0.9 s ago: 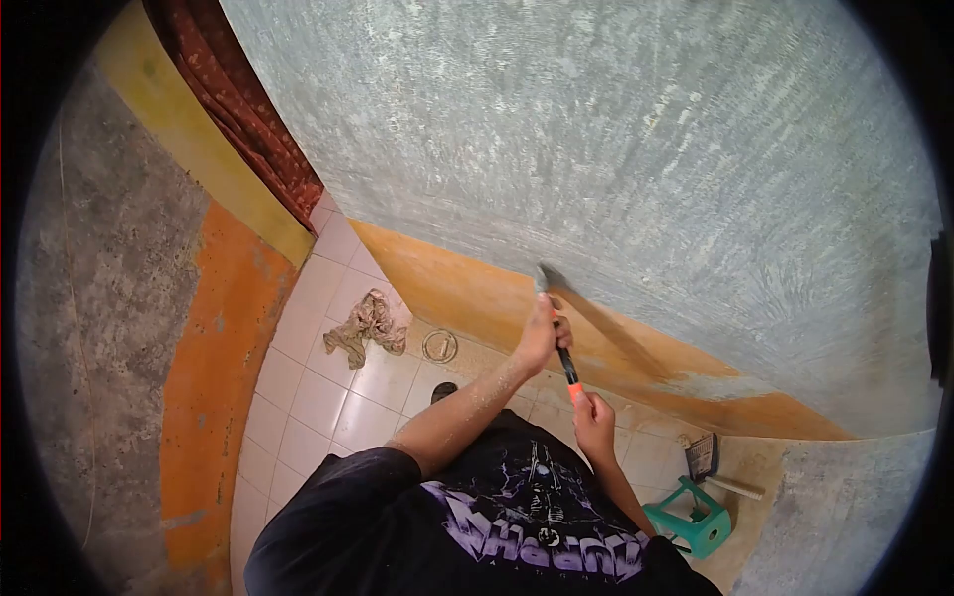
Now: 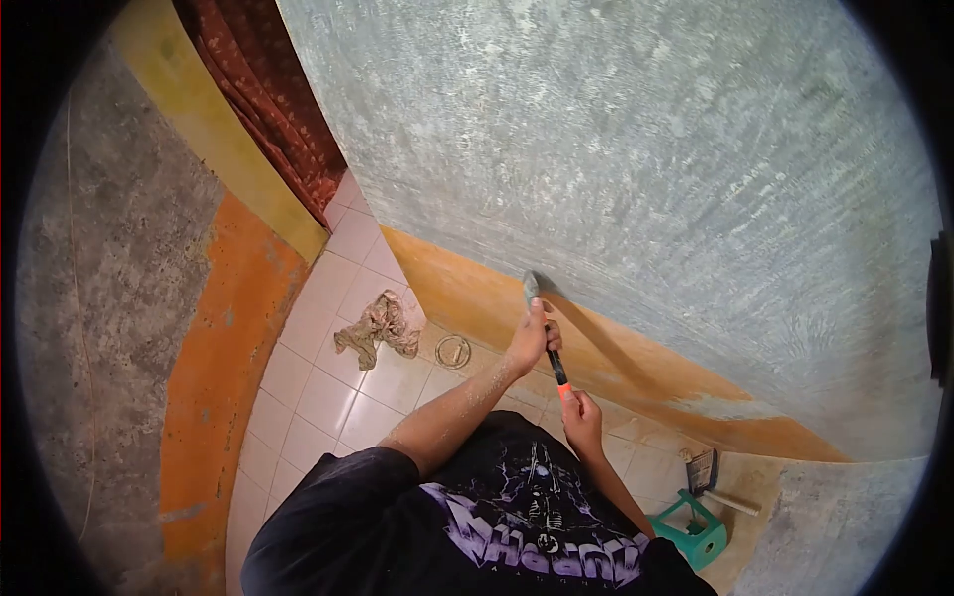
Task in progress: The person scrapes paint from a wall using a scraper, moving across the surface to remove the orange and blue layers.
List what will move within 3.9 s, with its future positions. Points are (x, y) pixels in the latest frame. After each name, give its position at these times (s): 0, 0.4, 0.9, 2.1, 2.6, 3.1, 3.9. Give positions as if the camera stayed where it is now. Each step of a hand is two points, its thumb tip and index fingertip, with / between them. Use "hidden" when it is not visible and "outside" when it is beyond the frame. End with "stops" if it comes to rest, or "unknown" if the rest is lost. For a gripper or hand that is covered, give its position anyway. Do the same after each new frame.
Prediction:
black and orange paint scraper: (553, 355) (524, 343) (516, 348) (548, 357) (520, 349) (496, 335) (447, 309)
left hand: (536, 298)/(551, 314) (509, 285)/(523, 301) (516, 295)/(520, 311) (544, 302)/(549, 317) (518, 294)/(525, 310) (488, 278)/(499, 294) (433, 254)/(445, 269)
right hand: (567, 395)/(564, 402) (542, 384)/(539, 393) (525, 390)/(519, 402) (558, 394)/(554, 405) (533, 390)/(528, 402) (512, 374)/(509, 388) (463, 349)/(464, 362)

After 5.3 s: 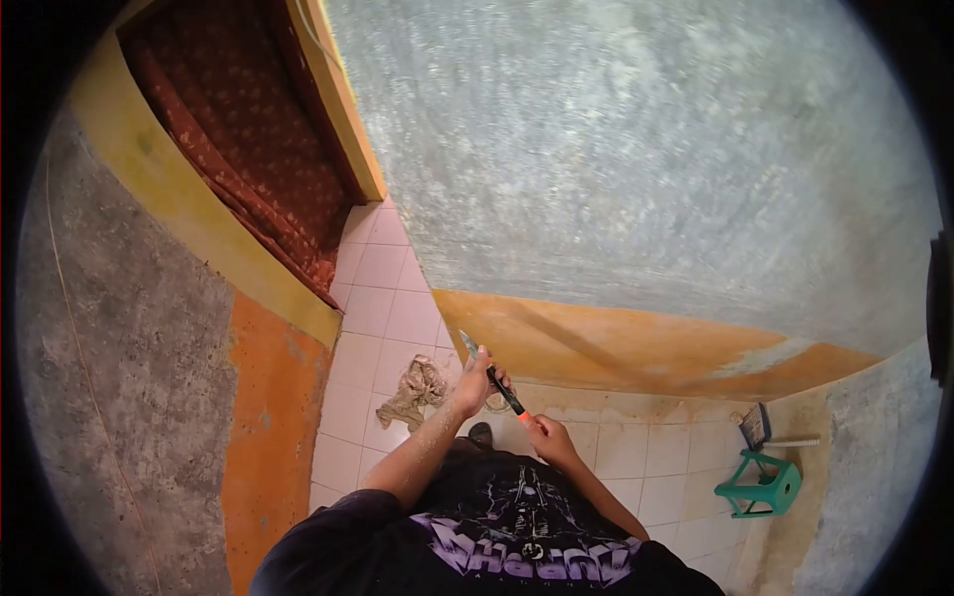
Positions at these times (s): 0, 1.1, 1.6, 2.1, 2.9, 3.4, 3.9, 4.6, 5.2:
black and orange paint scraper: (504, 390) (645, 476) (738, 513) (793, 470) (814, 390) (809, 384) (808, 379) stops
left hand: (483, 347)/(492, 357) (647, 437)/(649, 441) (750, 480)/(748, 484) (802, 440)/(807, 445) (811, 360)/(810, 362) (805, 352)/(805, 357) stops
right hand: (526, 422)/(530, 434) (645, 522)/(643, 514) (732, 547)/(729, 539) (783, 504)/(778, 497) (818, 414)/(815, 415) (813, 397)/(809, 410) stops

